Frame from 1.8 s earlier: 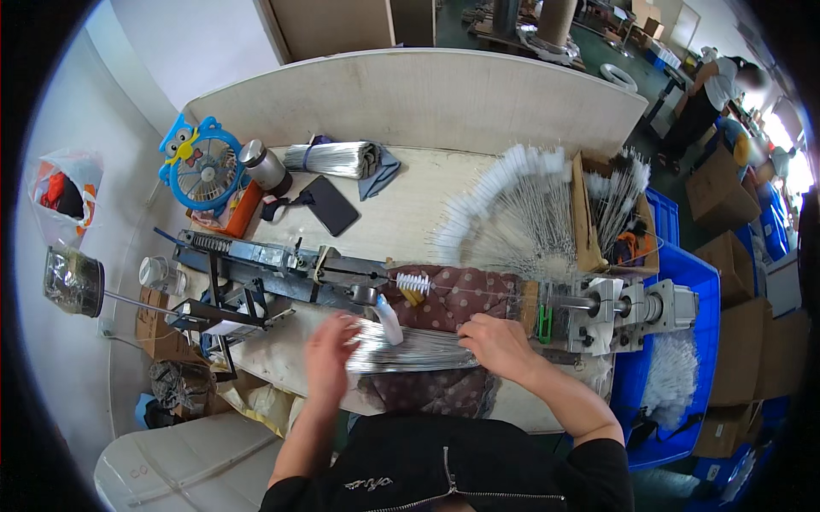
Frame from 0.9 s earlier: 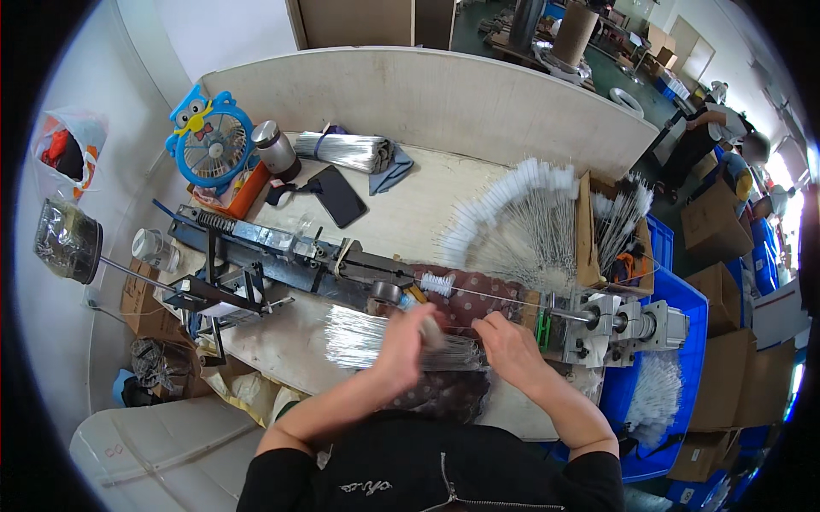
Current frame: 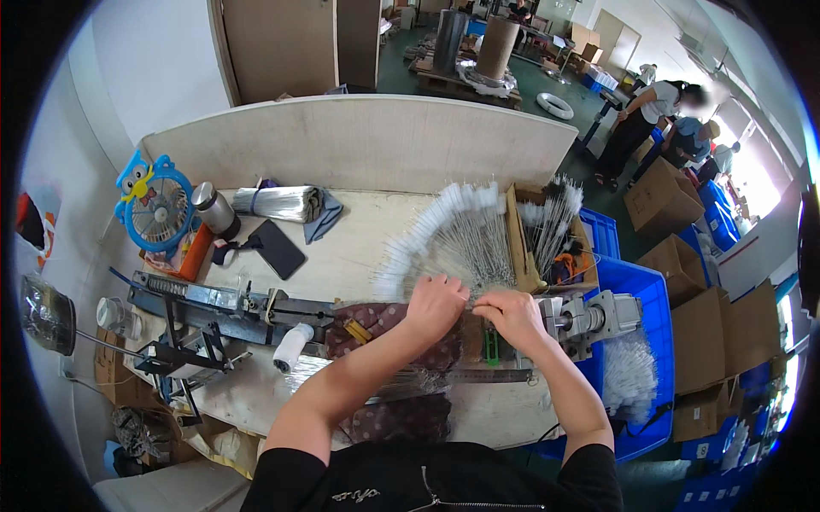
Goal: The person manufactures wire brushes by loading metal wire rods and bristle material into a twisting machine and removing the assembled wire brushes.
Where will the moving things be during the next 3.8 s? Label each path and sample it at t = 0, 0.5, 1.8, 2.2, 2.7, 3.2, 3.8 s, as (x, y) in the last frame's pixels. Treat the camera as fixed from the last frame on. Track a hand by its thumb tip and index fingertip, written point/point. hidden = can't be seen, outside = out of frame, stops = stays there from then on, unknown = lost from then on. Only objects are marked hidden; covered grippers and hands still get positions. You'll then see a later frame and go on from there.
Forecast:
white-wrapped clamp lever: (292, 347) (292, 347) (346, 355) (350, 354) (342, 354) stops
small brass bristle guide: (357, 332) (357, 332) (357, 332) (357, 332) (369, 339) (380, 340) (428, 310)
wire brush rod: (424, 326) (444, 303) (409, 321) (410, 320) hidden hidden (419, 318)
left hand: (460, 302)/(460, 291) (416, 314)/(425, 304) (356, 344)/(349, 365) (365, 348)/(362, 345) (265, 354)/(273, 355) (252, 363)/(256, 365) (402, 327)/(409, 326)
right hand: (476, 310)/(479, 304) (470, 304)/(470, 299) (351, 316)/(354, 314) (378, 317)/(376, 306) (374, 346)/(381, 339) (396, 342)/(387, 330) (439, 316)/(437, 304)

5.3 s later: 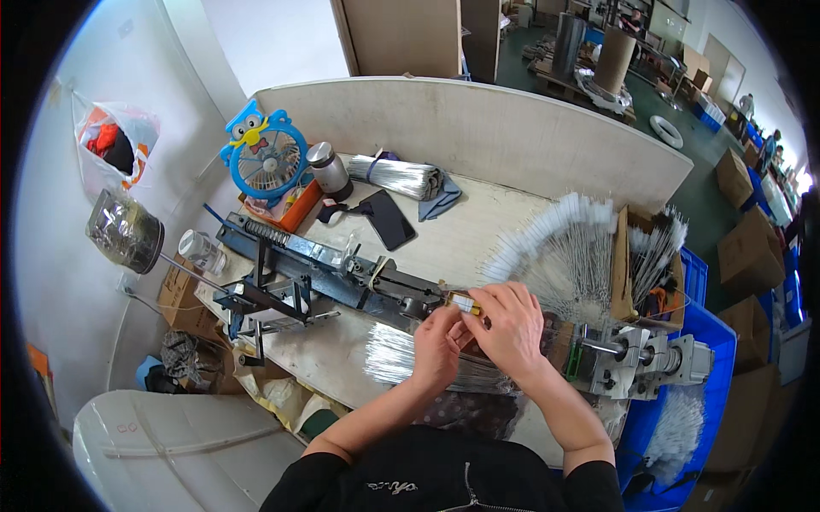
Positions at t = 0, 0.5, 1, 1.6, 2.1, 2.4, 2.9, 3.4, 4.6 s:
small brass bristle guide: (466, 305) (467, 305) (464, 304) (462, 304) (464, 303) (462, 305) (465, 322) stops
black cutter lever: (258, 340) (258, 340) (258, 340) (258, 340) (258, 340) (258, 340) (258, 340) (231, 330) (260, 335)
tuft of white bristles: (459, 301) (443, 302) (449, 305) (448, 308) (451, 305) (478, 313) stops
left hand: (445, 305)/(459, 306) (456, 308)/(460, 307) (451, 308)/(458, 305) (450, 306)/(457, 304) (455, 308)/(459, 304) (427, 303)/(458, 303) (455, 334)/(447, 316) (223, 338)/(235, 346) (437, 369)/(448, 388)
right hand: (471, 314)/(475, 293) (480, 317)/(477, 301) (477, 318)/(478, 301) (470, 318)/(471, 300) (476, 319)/(479, 302) (491, 326)/(492, 315) (505, 350)/(508, 340) (499, 372)/(499, 365) (590, 364)/(588, 353)

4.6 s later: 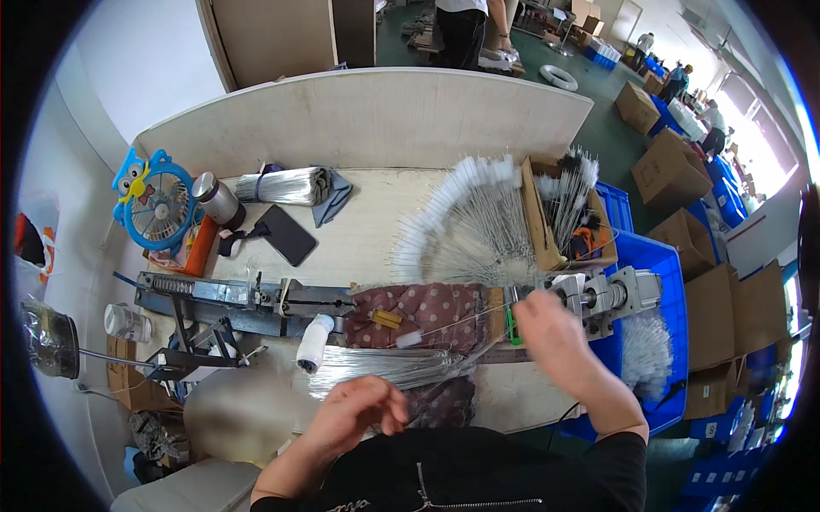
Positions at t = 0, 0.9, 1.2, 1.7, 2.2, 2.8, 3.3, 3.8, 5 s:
white-wrapped clamp lever: (314, 342) (314, 342) (315, 343) (369, 347) (358, 342) (364, 347) stops
small brass bristle guide: (387, 319) (387, 319) hidden hidden hidden (399, 341) (430, 301) (417, 304) (384, 306)
wire brush rod: (480, 351) (453, 310) (436, 307) (422, 312) (437, 313) stops
tuft of white bristles: hidden hidden hidden hidden hidden hidden (403, 312) (382, 311) (359, 314)
left hand: (376, 381)/(395, 395) (382, 352)/(383, 343) (325, 346)/(338, 345) (372, 332)/(366, 347) (373, 348)/(365, 344) (251, 359)/(259, 361) (409, 313)/(415, 313) (380, 313)/(386, 312) (372, 312)/(377, 310)
right hand: (533, 327)/(528, 318) (439, 318)/(441, 310) (367, 313)/(367, 307) (370, 309)/(372, 302) (388, 331)/(388, 325) (409, 341)/(401, 331) (441, 304)/(438, 293) (436, 308)/(434, 296) (392, 317)/(385, 302)

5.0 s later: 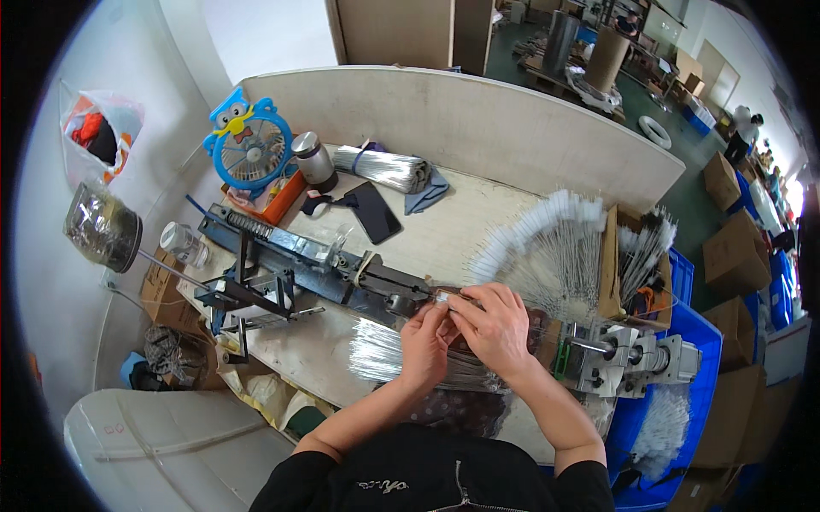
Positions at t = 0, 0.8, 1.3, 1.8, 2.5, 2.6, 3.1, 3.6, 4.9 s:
white-wrapped clamp lever: (423, 335) (423, 335) (423, 335) (423, 335) (423, 335) (423, 335) (423, 335) (393, 321) (386, 317)
black cutter lever: (242, 338) (242, 338) (242, 338) (242, 338) (227, 329) (216, 324) (243, 337) stops
tuft of white bristles: (443, 298) (443, 306) (449, 301) (469, 305) (469, 305) (469, 305) (469, 305) (469, 305) hidden
left hand: (440, 305)/(445, 305) (442, 308)/(446, 306) (429, 301)/(446, 299) (401, 301)/(451, 300) (220, 337)/(232, 340) (207, 332)/(219, 340) (375, 335)/(380, 327) (385, 297)/(415, 325) (473, 367)/(494, 357)
right hand: (459, 315)/(457, 299) (462, 313)/(463, 295) (467, 318)/(470, 300) (490, 329)/(491, 319) (491, 364)/(491, 359) (492, 366)/(493, 360) (487, 370)/(490, 363) (492, 362)/(490, 357) (534, 372)/(535, 361)

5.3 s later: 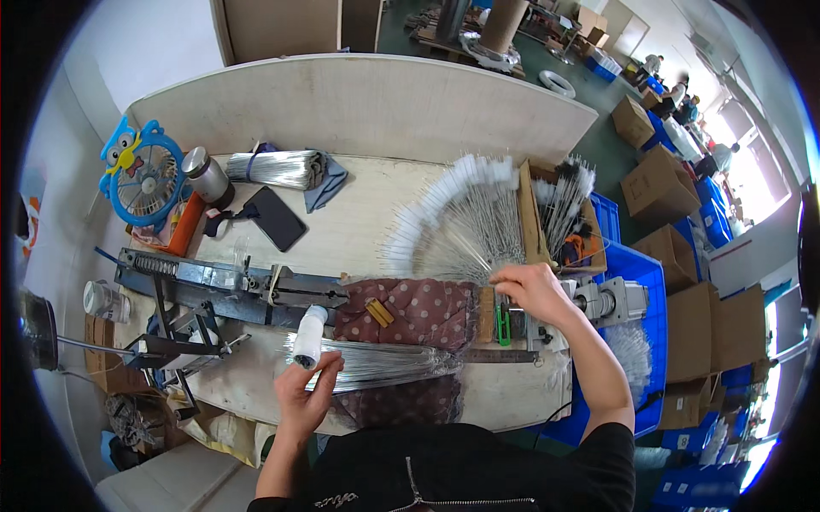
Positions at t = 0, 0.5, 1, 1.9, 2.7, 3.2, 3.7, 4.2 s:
white-wrapped clamp lever: (310, 337) (310, 337) (371, 338) (349, 333) stops
small brass bristle guide: (379, 312) (379, 312) (381, 317) (385, 326) (416, 294) (418, 311) (381, 298) (377, 297)
wire brush rod: (479, 261) (394, 308) (424, 298) stops
tuft of white bristles: hidden hidden hidden hidden (387, 305) (372, 296) stops
left hand: (332, 366)/(334, 358) (382, 361)/(384, 350) (373, 328)/(366, 349) (271, 334)/(274, 334) (384, 313)/(395, 313) (376, 304)/(382, 303) (365, 304)/(381, 307) (355, 303)/(371, 301)
right hand: (503, 286)/(499, 278) (389, 313)/(389, 305) (356, 300)/(362, 296) (390, 332)/(390, 320) (429, 297)/(424, 284) (437, 310)/(434, 296) (388, 296)/(389, 290) (381, 305)/(380, 282)

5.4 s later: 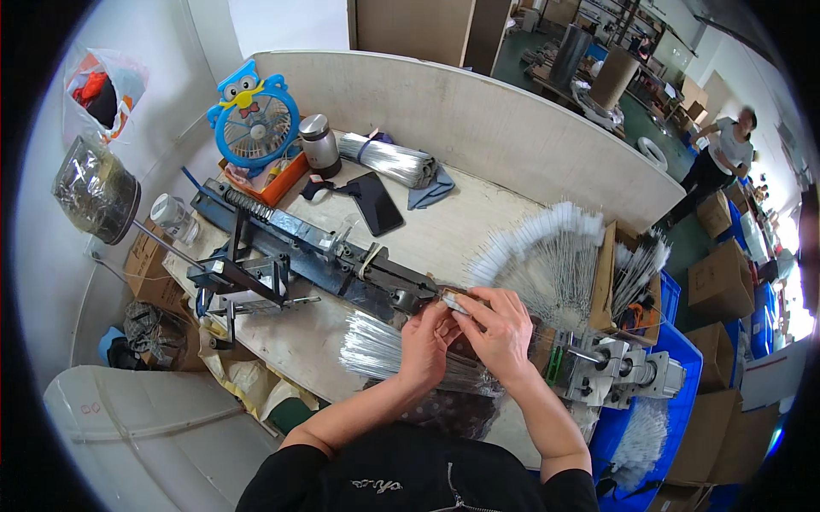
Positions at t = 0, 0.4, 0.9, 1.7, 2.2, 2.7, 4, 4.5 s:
white-wrapped clamp lever: (420, 327) (420, 327) (420, 327) (420, 327) (420, 327) (430, 334) (384, 310) (384, 310)
black cutter lever: (231, 321) (231, 321) (231, 321) (231, 321) (200, 308) (232, 306) hidden hidden
metal wire rod: hidden hidden hidden hidden hidden hidden (571, 320) (522, 323)
left hand: (440, 304)/(446, 302) (446, 308)/(449, 305) (448, 307)/(451, 303) (413, 332)/(417, 319) (190, 316)/(201, 324) (422, 333)/(421, 322) (539, 344)/(548, 335) (492, 349)/(496, 336)
right hand: (463, 316)/(463, 298) (467, 319)/(469, 302) (474, 320)/(481, 302) (475, 361)/(475, 354) (481, 366)/(483, 365) (493, 363)/(497, 360) (577, 322)/(577, 317) (541, 337)/(542, 330)

